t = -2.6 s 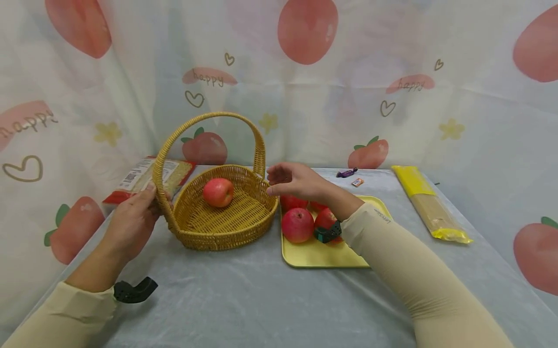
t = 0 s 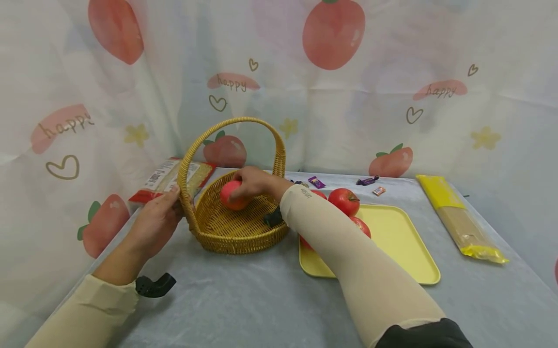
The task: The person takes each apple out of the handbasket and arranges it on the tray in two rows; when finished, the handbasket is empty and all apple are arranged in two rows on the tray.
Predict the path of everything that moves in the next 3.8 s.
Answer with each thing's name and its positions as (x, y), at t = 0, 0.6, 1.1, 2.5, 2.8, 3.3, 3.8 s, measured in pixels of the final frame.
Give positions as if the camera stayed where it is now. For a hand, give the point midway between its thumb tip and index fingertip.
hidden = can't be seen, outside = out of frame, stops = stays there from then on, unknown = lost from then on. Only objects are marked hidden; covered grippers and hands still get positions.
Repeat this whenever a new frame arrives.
pinkish-red apple: (235, 195) (233, 189) (243, 189) (323, 202) (347, 205) (378, 211) (388, 228)
right hand: (232, 193) (231, 185) (240, 186) (321, 198) (346, 201) (377, 206) (388, 223)

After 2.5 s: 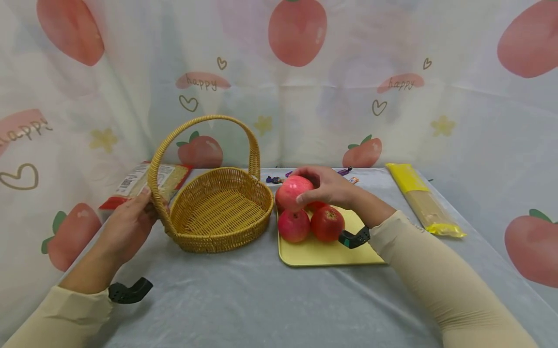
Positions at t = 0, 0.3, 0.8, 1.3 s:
pinkish-red apple: (296, 193) (318, 195) (348, 199) (359, 214)
right hand: (294, 190) (318, 191) (348, 195) (359, 210)

